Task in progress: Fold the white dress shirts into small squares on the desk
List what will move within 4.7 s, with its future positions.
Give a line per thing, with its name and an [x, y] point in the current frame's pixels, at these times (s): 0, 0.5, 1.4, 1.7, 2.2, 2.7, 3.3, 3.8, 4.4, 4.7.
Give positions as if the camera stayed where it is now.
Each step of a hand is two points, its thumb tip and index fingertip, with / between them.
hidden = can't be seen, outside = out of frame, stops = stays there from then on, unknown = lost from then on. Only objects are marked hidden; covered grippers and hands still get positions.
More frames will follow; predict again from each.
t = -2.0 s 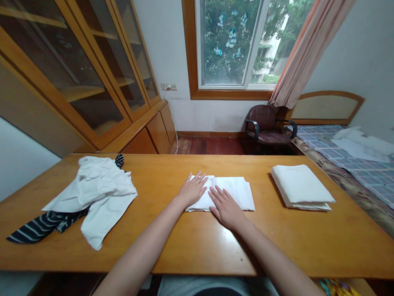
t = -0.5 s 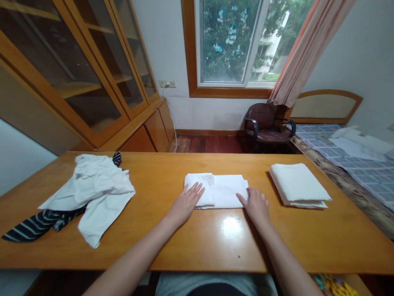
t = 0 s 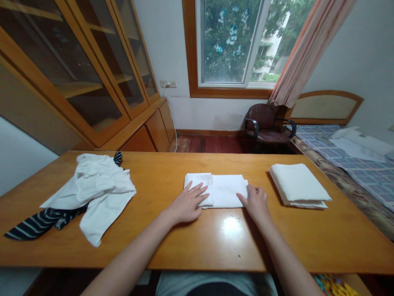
folded white dress shirt: [217, 191] [217, 191] [206, 187] [206, 191] [205, 194] stops
left hand: [200, 207]/[210, 195] [210, 193]/[214, 183] [195, 182]/[200, 179] [194, 181]/[191, 174] [197, 178]/[195, 179] [192, 176]/[190, 181] [194, 183]/[190, 186] [190, 184]/[192, 181] [202, 194]/[202, 182] [195, 190]/[194, 179]
right hand: [240, 195]/[249, 187] [240, 195]/[247, 185] [201, 187]/[197, 172] [192, 206]/[185, 196] [206, 210]/[202, 209] [207, 216]/[203, 215] [214, 215]/[206, 208] [215, 204]/[210, 204] [208, 188]/[207, 178] [215, 183]/[215, 175]

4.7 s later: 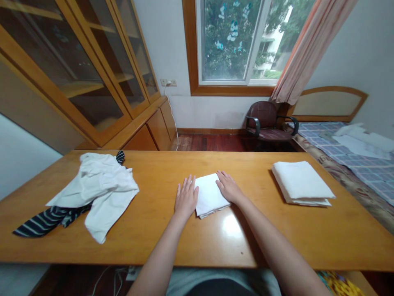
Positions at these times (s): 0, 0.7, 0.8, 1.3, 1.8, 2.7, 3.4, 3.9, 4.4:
folded white dress shirt: [209, 194] [208, 195] [208, 194] [212, 194] [234, 163] [219, 192] [211, 195] [205, 198] [202, 194]
left hand: [197, 188]/[196, 178] [191, 188]/[189, 179] [192, 189]/[190, 180] [196, 192]/[194, 183] [193, 191]/[195, 184] [204, 188]/[205, 178] [201, 190]/[190, 178] [199, 190]/[186, 177] [192, 188]/[187, 178]
right hand: [216, 181]/[216, 174] [225, 192]/[223, 189] [222, 192]/[221, 190] [221, 192]/[224, 190] [239, 174]/[236, 170] [222, 191]/[221, 180] [220, 196]/[221, 185] [215, 196]/[218, 183] [221, 187]/[212, 182]

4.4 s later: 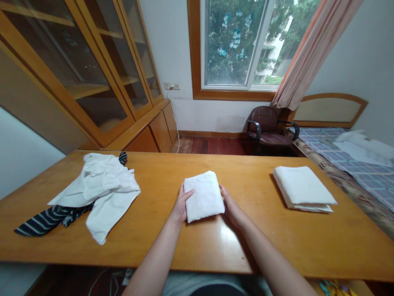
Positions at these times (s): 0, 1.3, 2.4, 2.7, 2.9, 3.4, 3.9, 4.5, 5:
folded white dress shirt: [204, 197] [210, 194] [211, 193] [210, 193] [210, 193] [210, 193] [211, 192] [207, 198] [208, 197]
left hand: [194, 190]/[189, 180] [199, 190]/[196, 182] [204, 194]/[205, 182] [210, 192]/[212, 182] [211, 191]/[211, 181] [197, 187]/[193, 178] [202, 191]/[197, 179] [198, 188]/[188, 178] [198, 189]/[189, 178]
right hand: [223, 190]/[213, 185] [222, 195]/[225, 183] [225, 192]/[223, 181] [213, 191]/[211, 182] [212, 192]/[212, 181] [227, 189]/[228, 179] [223, 196]/[221, 188] [221, 195]/[226, 181] [221, 196]/[224, 182]

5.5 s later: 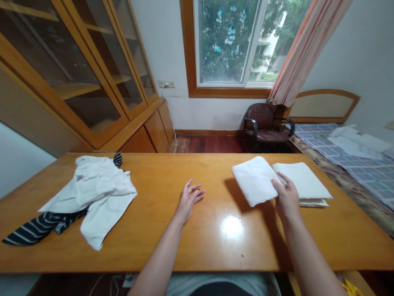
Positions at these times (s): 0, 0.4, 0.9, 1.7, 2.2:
folded white dress shirt: [257, 181] [306, 174] [302, 175] stops
left hand: [198, 190]/[192, 180] [198, 190]/[194, 182] [198, 190]/[195, 183] [199, 191]/[199, 188] [198, 191]/[199, 187]
right hand: [272, 180]/[278, 173] [321, 178]/[330, 174] [319, 177]/[324, 174] [291, 174]/[297, 167] [273, 175]/[272, 167]

